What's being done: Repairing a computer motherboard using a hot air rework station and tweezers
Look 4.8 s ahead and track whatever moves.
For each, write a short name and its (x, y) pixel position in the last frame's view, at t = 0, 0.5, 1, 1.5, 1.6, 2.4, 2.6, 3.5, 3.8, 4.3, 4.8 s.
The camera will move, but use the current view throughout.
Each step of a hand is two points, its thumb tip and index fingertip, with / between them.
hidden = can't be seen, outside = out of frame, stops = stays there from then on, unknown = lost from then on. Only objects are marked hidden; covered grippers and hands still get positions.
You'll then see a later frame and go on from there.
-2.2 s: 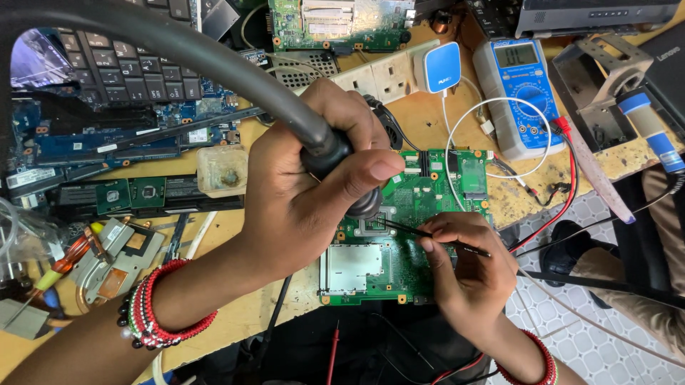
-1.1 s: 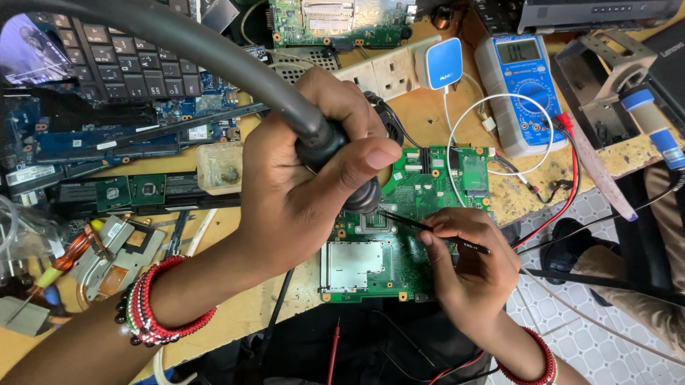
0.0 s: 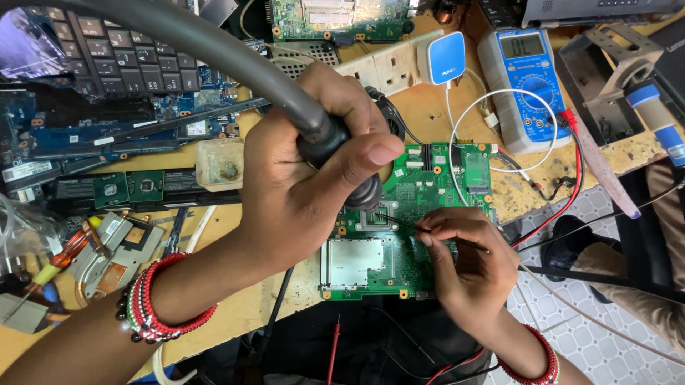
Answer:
black tweezers: (430, 232) (432, 232) (430, 232) (429, 232) (430, 232) (486, 263) (439, 266) (285, 208) (305, 225) (292, 212) (294, 212)
right hand: (425, 233)/(437, 237) (424, 232)/(435, 238) (425, 233)/(433, 238) (423, 232)/(433, 238) (425, 233)/(433, 238) (481, 262)/(486, 258) (421, 266)/(425, 266) (326, 239)/(301, 210) (346, 260)/(325, 234) (331, 243)/(316, 227) (329, 247)/(318, 227)

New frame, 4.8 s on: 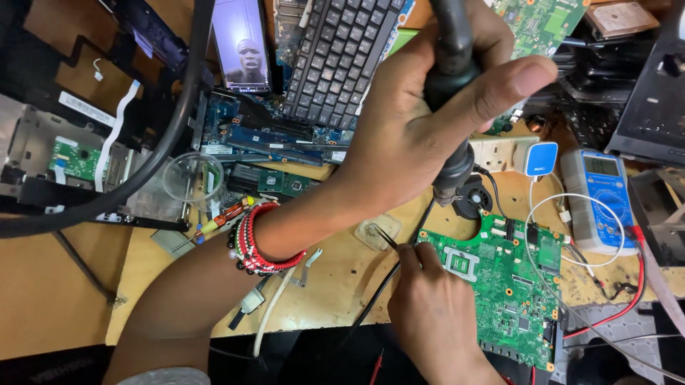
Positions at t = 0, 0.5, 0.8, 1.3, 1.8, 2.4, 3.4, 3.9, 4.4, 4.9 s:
black hot air gun with hose: (453, 123) (446, 123) (450, 130) (453, 133) (476, 141) (502, 173) (513, 200) stops
black tweezers: (387, 238) (387, 234) (386, 233) (388, 237) (476, 285) (486, 288) (484, 287) (482, 287) (482, 284) (479, 278)
left hand: (533, 75)/(480, 81) (529, 76)/(483, 87) (533, 81)/(483, 90) (534, 94)/(487, 100) (553, 108)/(502, 120) (563, 152)/(524, 154) (566, 199)/(531, 199) (565, 205)/(528, 206) (561, 207)/(524, 206) (561, 202)/(528, 199)
right hand: (410, 276)/(403, 256) (412, 268)/(401, 253) (410, 267)/(394, 240) (420, 280)/(403, 245) (511, 312)/(491, 292) (522, 328)/(499, 293) (521, 322)/(500, 293) (521, 328)/(498, 292) (528, 333)/(499, 291) (527, 328)/(497, 286)

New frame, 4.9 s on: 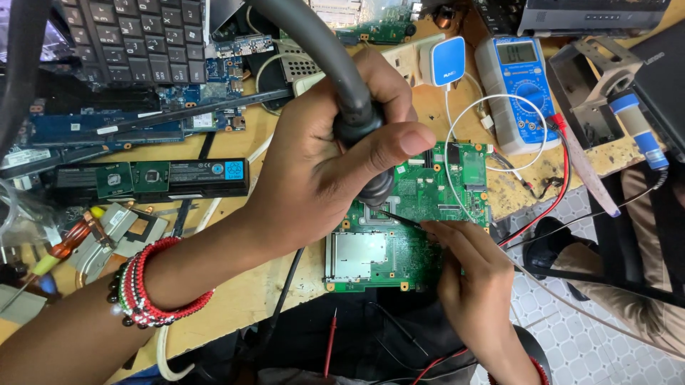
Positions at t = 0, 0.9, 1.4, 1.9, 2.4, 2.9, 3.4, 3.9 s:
black hot air gun with hose: (364, 147) (370, 147) (373, 148) (378, 156) (364, 140) (364, 151) (339, 137) (363, 141)
black tweezers: (405, 220) (411, 220) (411, 219) (415, 225) (466, 227) (490, 206) (465, 187) (475, 214)
left hand: (425, 131)/(392, 134) (427, 139)/(400, 141) (433, 142)/(403, 141) (439, 150)/(408, 153) (421, 118)/(389, 122) (421, 135)/(398, 137) (405, 117)/(375, 127) (421, 124)/(402, 122)
right hand: (460, 260)/(423, 225) (464, 259)/(430, 227) (468, 259)/(434, 227) (470, 255)/(438, 232) (475, 231)/(481, 232) (511, 214)/(500, 202) (489, 194)/(491, 193) (473, 217)/(480, 213)

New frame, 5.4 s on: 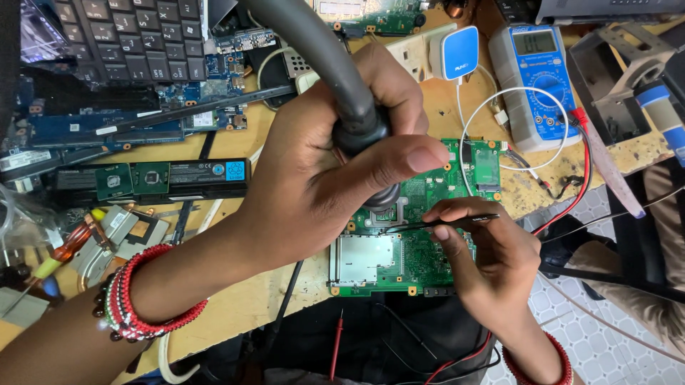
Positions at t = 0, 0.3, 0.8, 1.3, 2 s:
black tweezers: (441, 222) (440, 223) (457, 221) (453, 226) (443, 222)
left hand: (435, 145)/(401, 148) (438, 147)/(404, 148) (437, 147)/(404, 148) (435, 134)/(401, 140) (434, 131)/(402, 136)
right hand: (438, 224)/(441, 220) (436, 225)/(442, 220) (457, 222)/(468, 223) (449, 226)/(457, 226) (441, 222)/(449, 222)

